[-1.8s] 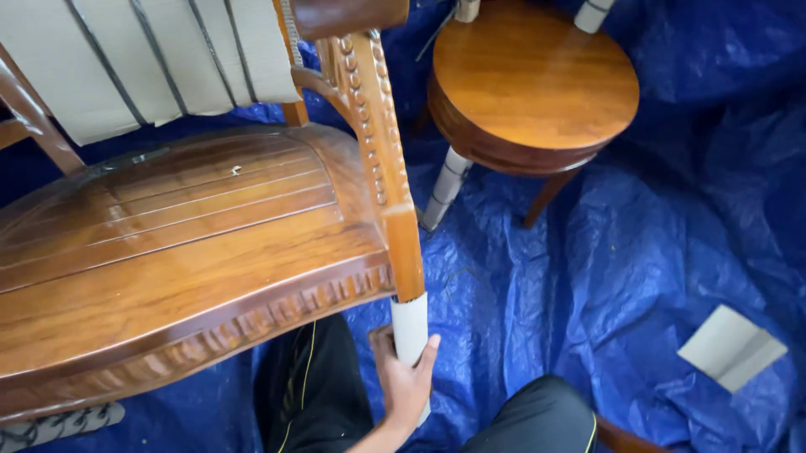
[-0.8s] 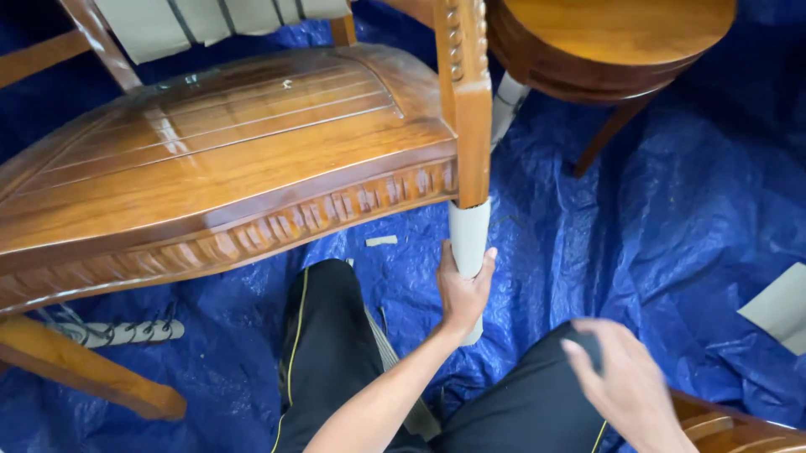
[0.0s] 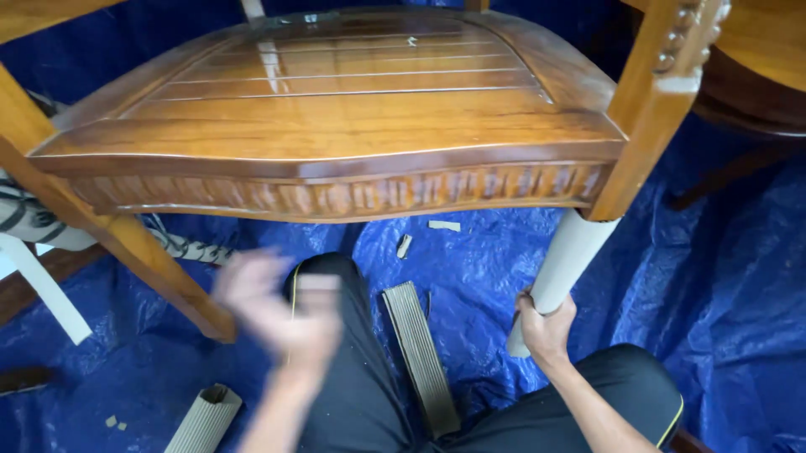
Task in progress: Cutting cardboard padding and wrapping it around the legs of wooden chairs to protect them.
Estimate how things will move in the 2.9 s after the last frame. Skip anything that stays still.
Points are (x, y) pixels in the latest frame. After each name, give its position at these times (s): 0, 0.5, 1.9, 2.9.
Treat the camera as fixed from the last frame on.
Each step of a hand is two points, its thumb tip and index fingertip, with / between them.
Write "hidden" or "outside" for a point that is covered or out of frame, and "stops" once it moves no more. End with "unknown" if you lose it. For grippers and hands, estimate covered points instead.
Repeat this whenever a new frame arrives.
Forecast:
rolled cardboard sleeve: (557, 279) (553, 284) (547, 260) (540, 209)
folded corrugated cardboard strip: (421, 359) (421, 359) (414, 331) (417, 331)
left hand: (332, 279)/(280, 266) (173, 255)/(153, 266) (404, 329)/(396, 327) (570, 229)/(544, 201)
right hand: (523, 296)/(529, 290) (519, 297)/(524, 292) (514, 279)/(517, 274) (507, 255)/(532, 254)

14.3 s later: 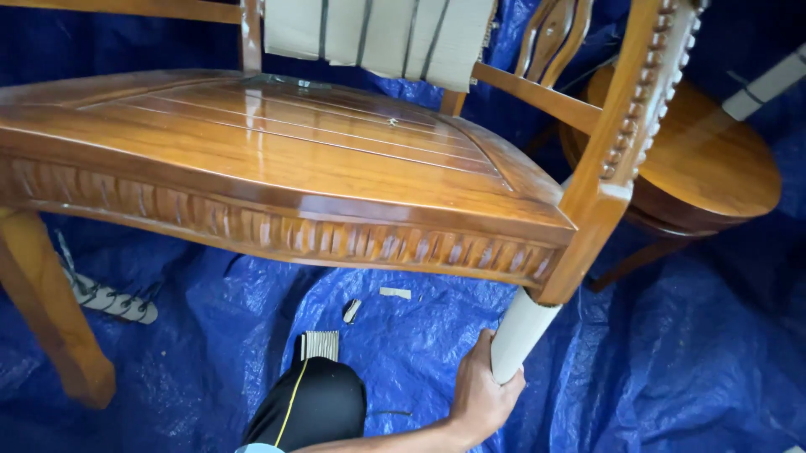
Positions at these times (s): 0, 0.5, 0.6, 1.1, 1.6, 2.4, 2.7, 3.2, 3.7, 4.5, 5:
rolled cardboard sleeve: (514, 346) (507, 354) (506, 361) (486, 377) (488, 375) (488, 371) (490, 369) (482, 353) (488, 349) (469, 358) (475, 369)
gray plastic tying string: hidden hidden hidden outside (540, 318) (537, 318) (569, 307) (631, 286) (613, 297) (592, 288) (583, 296)
left hand: (518, 363)/(503, 346) (526, 359)/(506, 339) (530, 357)/(506, 334) (527, 347)/(507, 317) (524, 345)/(510, 318) (532, 343)/(495, 270) (527, 342)/(494, 272) (514, 327)/(488, 271) (507, 328)/(478, 303) (481, 334)/(481, 314) (508, 366)/(510, 359)

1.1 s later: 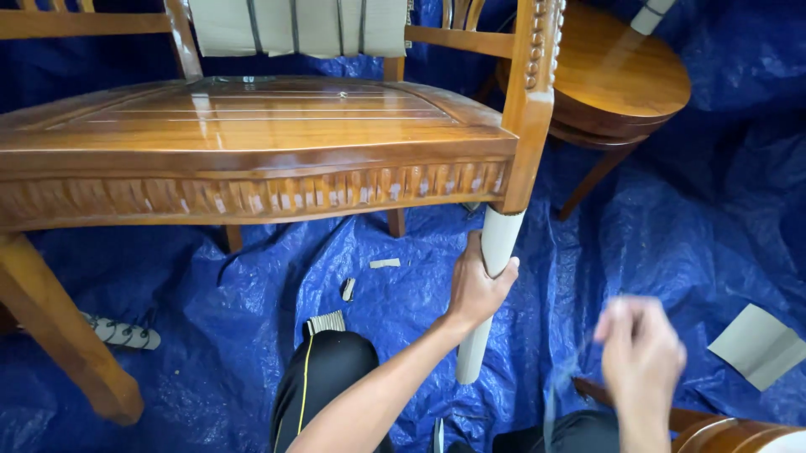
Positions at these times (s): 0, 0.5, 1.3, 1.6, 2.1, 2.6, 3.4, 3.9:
rolled cardboard sleeve: (486, 296) (488, 294) (486, 287) (488, 286) (478, 275) (483, 271) (468, 280) (473, 277)
gray plastic tying string: (567, 371) (522, 234) (519, 231) (544, 213) (592, 179) (578, 189) (560, 186) (553, 196)
left hand: (516, 260)/(494, 240) (514, 260)/(497, 240) (520, 254)/(475, 198) (515, 256)/(475, 200) (502, 246)/(469, 202) (496, 249)/(466, 232) (474, 257)/(470, 240) (502, 267)/(502, 262)
right hand: (610, 306)/(605, 314) (528, 229)/(520, 225) (498, 227)/(507, 227) (526, 214)/(521, 220) (654, 192)/(626, 206) (638, 191)/(613, 208) (628, 193)/(606, 209) (599, 194)/(583, 212)

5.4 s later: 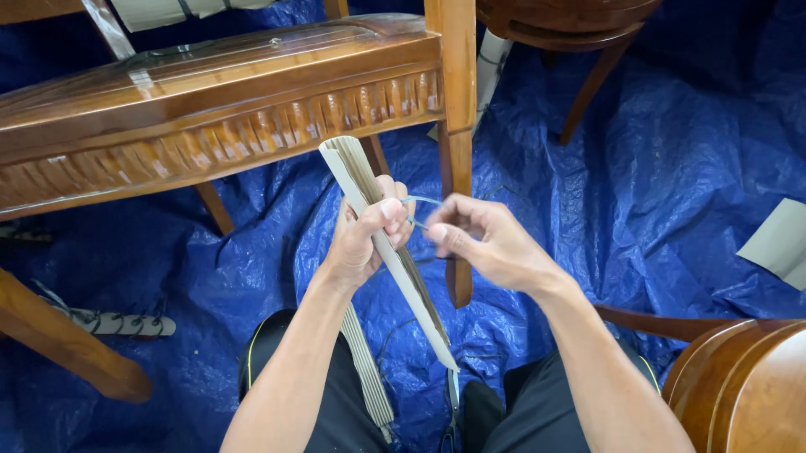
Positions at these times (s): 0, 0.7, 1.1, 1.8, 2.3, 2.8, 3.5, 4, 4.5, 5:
rolled cardboard sleeve: (389, 252) (383, 242) (380, 244) (379, 245) (378, 240) (354, 240) (348, 234) (349, 214) (422, 228) (427, 221)
gray plastic tying string: (423, 210) (437, 200) (440, 199) (447, 195) (446, 192) (446, 201) (449, 200) (470, 187) (485, 202) (489, 217)
left hand: (394, 202)/(381, 220) (377, 189)/(363, 207) (374, 187)/(358, 205) (394, 185)/(391, 194) (384, 177)/(385, 188) (391, 188)/(386, 197) (394, 196)/(387, 198) (395, 189)/(388, 183) (464, 226)/(462, 207) (460, 217)/(460, 204)
right hand: (434, 231)/(430, 225) (474, 205)/(480, 220) (485, 198)/(491, 214) (490, 191)/(494, 209) (494, 187)/(500, 205) (495, 189)/(499, 206) (492, 199)/(502, 187) (516, 180)/(520, 185) (502, 190)/(505, 199) (462, 208)/(465, 209)

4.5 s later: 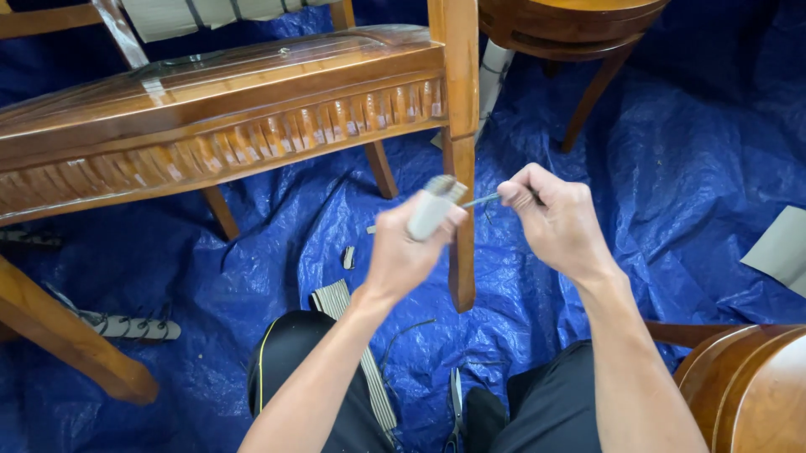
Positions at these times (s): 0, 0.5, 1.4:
rolled cardboard sleeve: (422, 224) (427, 218) (450, 221)
gray plastic tying string: (484, 199) (487, 214) (511, 130)
left hand: (463, 222)/(461, 203) (459, 213)/(459, 201) (450, 170)/(441, 159)
right hand: (500, 187)/(503, 196) (461, 205)/(464, 206) (547, 135)/(552, 151)

